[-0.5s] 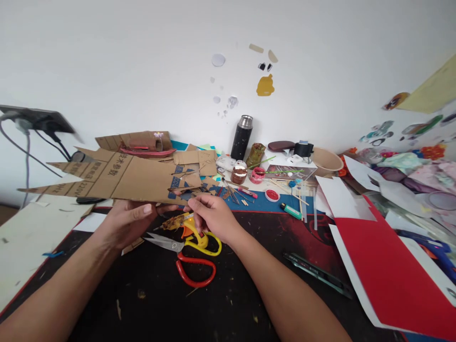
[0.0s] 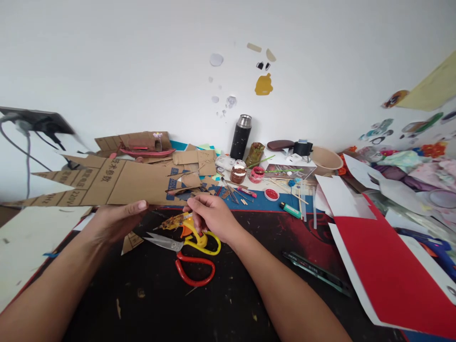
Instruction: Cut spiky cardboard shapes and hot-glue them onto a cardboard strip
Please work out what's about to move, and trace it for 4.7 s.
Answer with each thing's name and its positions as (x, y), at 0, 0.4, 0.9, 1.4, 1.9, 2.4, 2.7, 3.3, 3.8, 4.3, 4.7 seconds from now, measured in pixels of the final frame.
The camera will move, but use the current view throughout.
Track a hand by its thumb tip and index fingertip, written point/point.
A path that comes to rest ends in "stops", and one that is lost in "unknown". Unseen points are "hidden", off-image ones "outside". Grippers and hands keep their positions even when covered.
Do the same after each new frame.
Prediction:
spiky cardboard cutout: (120, 183) (118, 183) (116, 181) (112, 174) (116, 176) (123, 177) (124, 176) (119, 175) (129, 178) stops
left hand: (155, 199)/(149, 163) (148, 201)/(144, 160) (150, 199)/(142, 157) (136, 179)/(137, 164) (138, 177)/(148, 173) (154, 184)/(158, 179) (155, 184)/(159, 178) (150, 181)/(153, 177) (158, 185)/(158, 178) stops
right hand: (184, 199)/(185, 211) (184, 194)/(188, 209) (185, 192)/(188, 208) (189, 192)/(191, 206) (185, 193)/(190, 200) (185, 196)/(190, 202) (185, 197)/(191, 203) (191, 194)/(192, 201) (178, 207)/(182, 200) (182, 205)/(181, 204) (182, 206)/(182, 201)

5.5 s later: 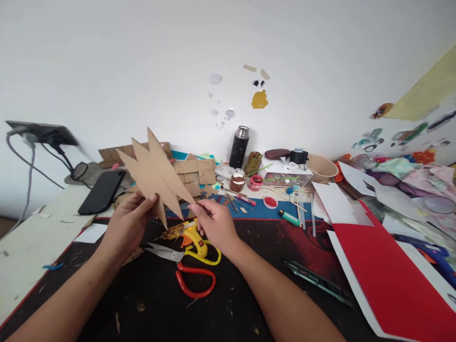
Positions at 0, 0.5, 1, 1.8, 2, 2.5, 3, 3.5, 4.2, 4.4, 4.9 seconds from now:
spiky cardboard cutout: (153, 175) (144, 175) (144, 175) (134, 174) (129, 176) (127, 184) (138, 198) (140, 193) (137, 191) (137, 191) (136, 187)
left hand: (159, 196)/(156, 194) (150, 192)/(147, 189) (158, 197)/(154, 192) (153, 192)/(151, 185) (154, 192)/(152, 185) (153, 192)/(152, 191) (168, 208)/(159, 178) (161, 198)/(157, 177) (161, 197)/(154, 177) (163, 198)/(155, 177) (159, 197)/(148, 181)
right hand: (189, 205)/(187, 214) (194, 199)/(191, 209) (183, 208)/(185, 213) (193, 197)/(188, 208) (197, 192)/(190, 208) (191, 194)/(186, 219) (189, 197)/(190, 217) (187, 203)/(188, 219) (188, 202)/(191, 215) (186, 205)/(190, 217) (185, 205)/(189, 217)

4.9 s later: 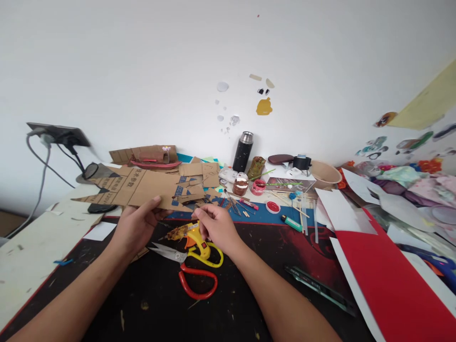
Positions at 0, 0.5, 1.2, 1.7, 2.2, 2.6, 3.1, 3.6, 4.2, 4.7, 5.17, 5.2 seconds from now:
spiky cardboard cutout: (145, 188) (155, 191) (157, 192) (153, 194) (148, 193) (148, 193) (147, 193) (147, 193) (142, 189) (132, 186) stops
left hand: (166, 198)/(156, 183) (169, 206)/(165, 190) (157, 210)/(166, 179) (152, 190)/(159, 181) (153, 186)/(155, 186) (154, 186)/(155, 185) (140, 182)/(153, 178) (142, 186)/(153, 178) (136, 178)/(148, 174) (123, 175)/(133, 175) (118, 174)/(130, 175) (117, 174)/(129, 175)
right hand: (190, 207)/(193, 219) (206, 193)/(200, 208) (197, 200)/(199, 216) (199, 199)/(198, 215) (191, 206)/(196, 217) (196, 202)/(197, 216) (199, 199)/(201, 211) (195, 202)/(200, 212) (195, 204)/(202, 217) (181, 248)/(203, 243) (186, 236)/(204, 241) (184, 235)/(204, 239)

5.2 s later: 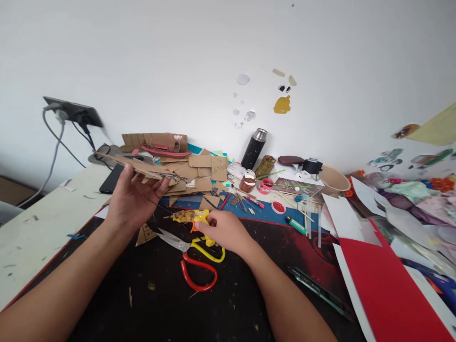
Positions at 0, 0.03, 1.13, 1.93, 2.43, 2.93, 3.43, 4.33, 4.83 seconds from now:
yellow hot glue gun: (199, 219) (199, 218) (223, 193) stops
left hand: (133, 157)/(143, 159) (132, 156)/(142, 159) (131, 165)/(146, 167) (132, 164)/(144, 164) (132, 163)/(144, 164) (126, 164)/(142, 163) stops
right hand: (192, 225)/(210, 231) (191, 224)/(209, 230) (218, 192)/(208, 204) (218, 192)/(205, 201) (215, 193)/(206, 210) (212, 193)/(207, 214) stops

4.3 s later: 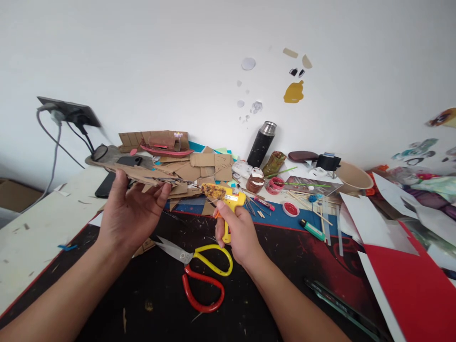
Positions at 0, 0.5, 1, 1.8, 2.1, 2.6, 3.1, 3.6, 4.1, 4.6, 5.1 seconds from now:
left hand: (123, 165)/(134, 163) (120, 163)/(139, 163) (116, 166)/(140, 163) (121, 168)/(140, 163) (122, 165)/(139, 163) (120, 164)/(139, 164) (122, 166)/(135, 160) (119, 167)/(137, 160) (118, 165)/(141, 160) (112, 164)/(142, 160) (108, 167)/(140, 165)

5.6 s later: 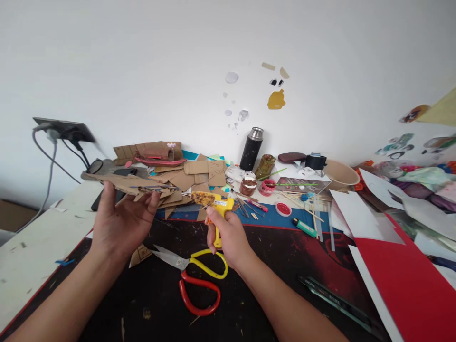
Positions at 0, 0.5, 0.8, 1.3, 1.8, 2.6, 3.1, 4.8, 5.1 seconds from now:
left hand: (104, 180)/(133, 177) (110, 177)/(132, 173) (112, 177)/(130, 171) (109, 180)/(136, 172) (109, 179)/(136, 173) (113, 179)/(137, 176) (112, 181)/(133, 173) stops

